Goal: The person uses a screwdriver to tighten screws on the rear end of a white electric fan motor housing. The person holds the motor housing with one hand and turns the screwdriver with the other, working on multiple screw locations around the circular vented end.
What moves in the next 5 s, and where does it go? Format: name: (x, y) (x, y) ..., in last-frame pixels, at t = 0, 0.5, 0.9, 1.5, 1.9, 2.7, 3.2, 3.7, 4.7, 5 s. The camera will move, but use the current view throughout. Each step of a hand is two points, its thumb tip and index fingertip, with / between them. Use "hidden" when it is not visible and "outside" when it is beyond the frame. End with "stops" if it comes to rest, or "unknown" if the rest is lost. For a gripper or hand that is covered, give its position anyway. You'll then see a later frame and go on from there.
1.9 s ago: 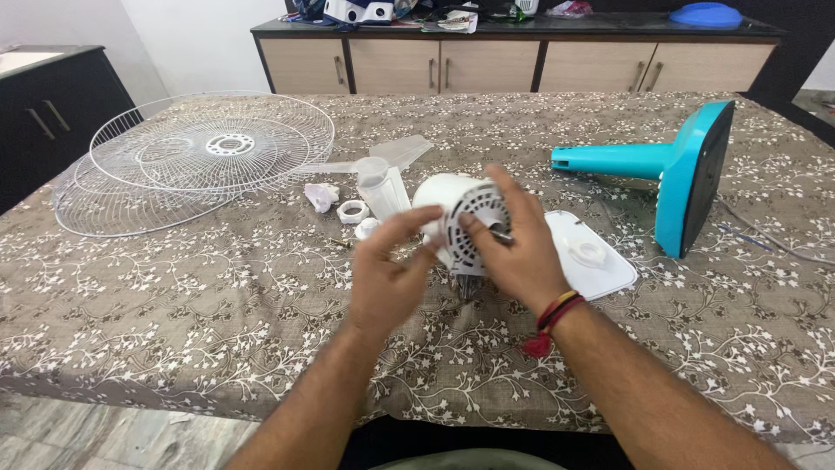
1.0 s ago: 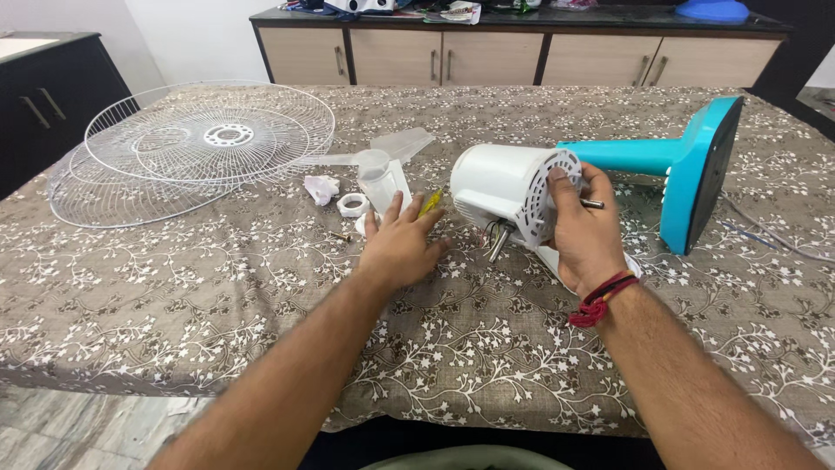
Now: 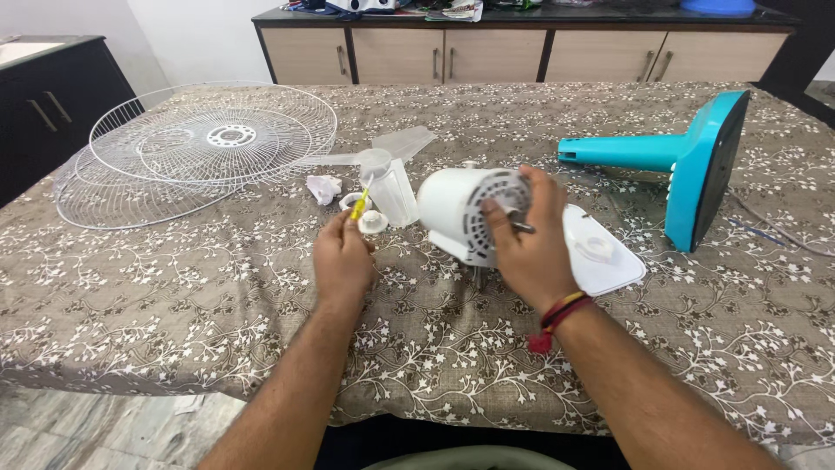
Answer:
white fan motor housing: (470, 213) (453, 225) (458, 225) (460, 226) (461, 226) (464, 231) (464, 225) (462, 216) (468, 210) (470, 209)
yellow screwdriver: (361, 201) (425, 169) (435, 171) (433, 175) (437, 179) (462, 202) (562, 216) (509, 243) stops
left hand: (352, 225)/(353, 211) (415, 196)/(423, 190) (421, 199)/(429, 189) (420, 200)/(430, 193) (424, 201)/(432, 198) (449, 218)/(445, 212) (435, 251)/(459, 216) (475, 243)/(480, 233) (481, 242)/(488, 235) (483, 240)/(498, 232)
right hand: (487, 198)/(520, 165) (428, 240)/(459, 172) (456, 254)/(471, 178) (489, 237)/(492, 198) (487, 229)/(484, 209) (496, 213)/(479, 165) (530, 191)/(536, 190) (465, 272)/(505, 224) (470, 249)/(505, 222) (469, 258)/(500, 222)

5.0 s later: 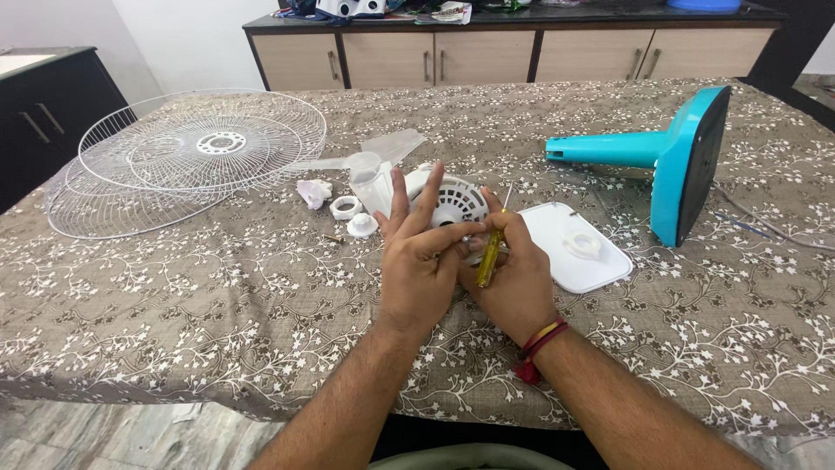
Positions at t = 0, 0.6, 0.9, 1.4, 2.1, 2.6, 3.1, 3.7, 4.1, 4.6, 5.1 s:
white fan motor housing: (455, 210) (450, 214) (446, 212) (447, 213) (448, 214) (448, 211) (445, 210) (445, 217) (429, 229) (418, 225) (409, 221)
yellow screwdriver: (493, 248) (491, 241) (490, 237) (483, 243) (484, 245) (486, 244) (488, 240) (553, 228) (521, 248) (502, 258) (481, 279)
left hand: (469, 240)/(483, 233) (454, 243)/(458, 232) (452, 241)/(454, 237) (457, 240)/(454, 239) (463, 240)/(459, 239) (466, 242)/(461, 233) (458, 239)/(458, 235) (453, 248)/(458, 238) (443, 261)/(445, 258) (432, 254)/(432, 252) (427, 250)/(428, 246)
right hand: (456, 258)/(485, 222) (460, 250)/(468, 216) (466, 229)/(470, 215) (462, 222)/(469, 214) (464, 226)/(473, 216) (464, 231)/(472, 211) (467, 213)/(468, 201) (524, 221)/(523, 221) (492, 236)/(481, 234) (471, 237)/(460, 230) (454, 246)/(442, 233)

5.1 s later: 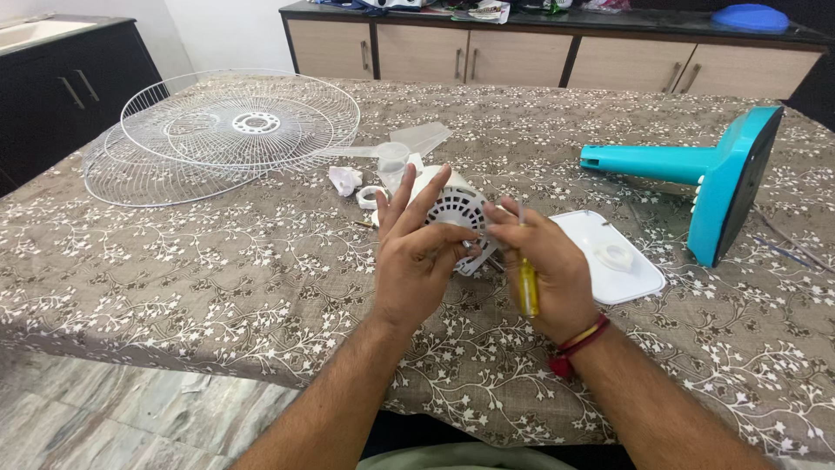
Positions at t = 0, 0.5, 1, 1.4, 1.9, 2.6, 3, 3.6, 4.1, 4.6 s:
white fan motor housing: (457, 213) (452, 220) (449, 219) (449, 220) (454, 218) (459, 199) (500, 183) (499, 204) (506, 215) (506, 217)
yellow screwdriver: (526, 277) (505, 276) (498, 275) (503, 275) (510, 275) (505, 281) (542, 272) (541, 291) (546, 294) (547, 276)
left hand: (470, 243)/(472, 240) (448, 230)/(448, 221) (447, 225)/(452, 224) (453, 228)/(456, 220) (458, 225)/(455, 220) (454, 194)/(459, 191) (487, 178)/(498, 177) (508, 219)/(517, 218) (507, 225)/(517, 225) (510, 230)/(512, 227)
right hand: (500, 242)/(491, 228) (482, 245)/(473, 227) (477, 245)/(468, 217) (481, 245)/(470, 216) (486, 245)/(479, 227) (483, 251)/(472, 224) (520, 236)/(512, 210) (525, 261)/(517, 236) (523, 257)/(515, 239) (542, 246)/(542, 234)

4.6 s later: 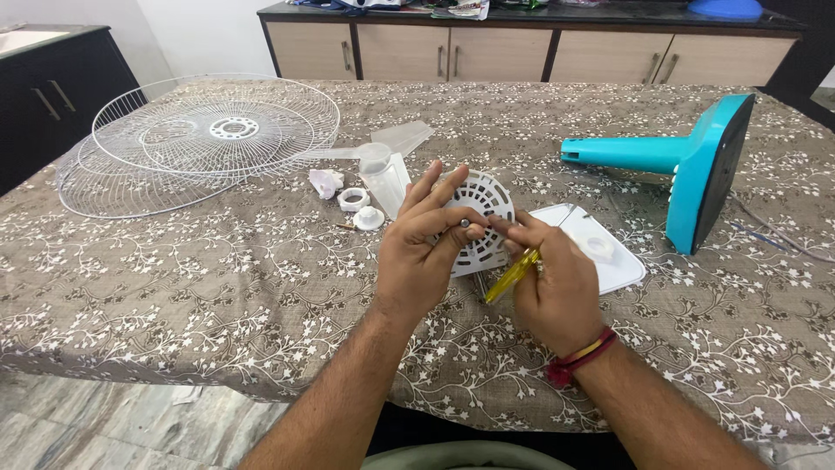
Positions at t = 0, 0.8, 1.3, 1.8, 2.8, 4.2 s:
small metal screw: hidden hidden hidden (527, 198) (492, 216) (489, 217)
left hand: (481, 228)/(484, 224) (480, 225)/(486, 227) (481, 228)/(485, 226) (486, 228)/(490, 228) (489, 230)/(491, 230) (493, 251)/(491, 237)
right hand: (514, 242)/(512, 230) (534, 262)/(517, 255) (529, 261)/(517, 254) (531, 194)/(533, 196) (497, 222)/(496, 213) (495, 223)/(493, 219)

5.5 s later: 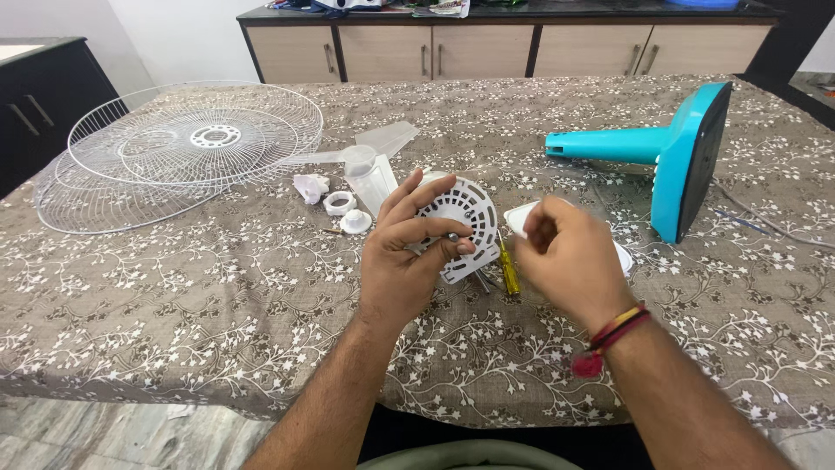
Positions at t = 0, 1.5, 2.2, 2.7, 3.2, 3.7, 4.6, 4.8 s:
yellow screwdriver: (508, 266) (516, 229) (513, 228) (514, 228) (507, 221) (509, 214) hidden hidden
left hand: (474, 247)/(470, 235) (476, 244)/(473, 231) (477, 243)/(474, 232) (477, 242)/(474, 233) (479, 240)/(476, 231) (483, 244)/(482, 237) (481, 251)/(487, 240) (488, 256)/(486, 246)
right hand: (515, 242)/(533, 241) (527, 242)/(533, 231) (525, 240)/(530, 234) (524, 243)/(529, 238) (512, 235)/(504, 208) (509, 230)/(547, 224) (526, 238)/(508, 206) (532, 241)/(528, 218)

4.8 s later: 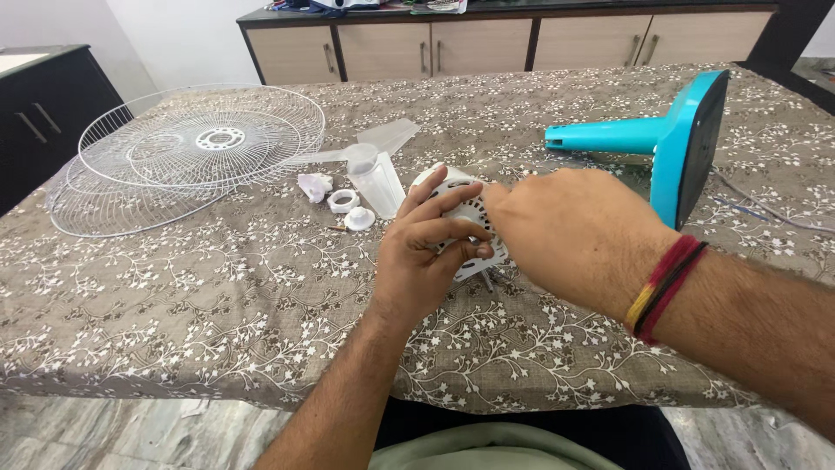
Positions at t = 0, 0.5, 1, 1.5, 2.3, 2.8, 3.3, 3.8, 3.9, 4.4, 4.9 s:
left hand: (489, 250)/(486, 240) (476, 243)/(481, 234) (478, 242)/(481, 232) (481, 244)/(478, 232) (481, 237)/(480, 229) (480, 234)/(478, 229) (490, 250)/(484, 240) (485, 245)/(480, 234) (488, 247)/(483, 236) (490, 248)/(485, 238) (496, 256)/(489, 241)
right hand: (532, 234)/(528, 211) (532, 231)/(532, 215) (521, 225)/(512, 207) (514, 234)/(507, 205) (521, 216)/(531, 204) (520, 214)/(524, 189) (518, 230)/(527, 220) (526, 227)/(520, 207) (527, 224)/(534, 211) (520, 228)/(529, 218) (512, 246)/(517, 221)

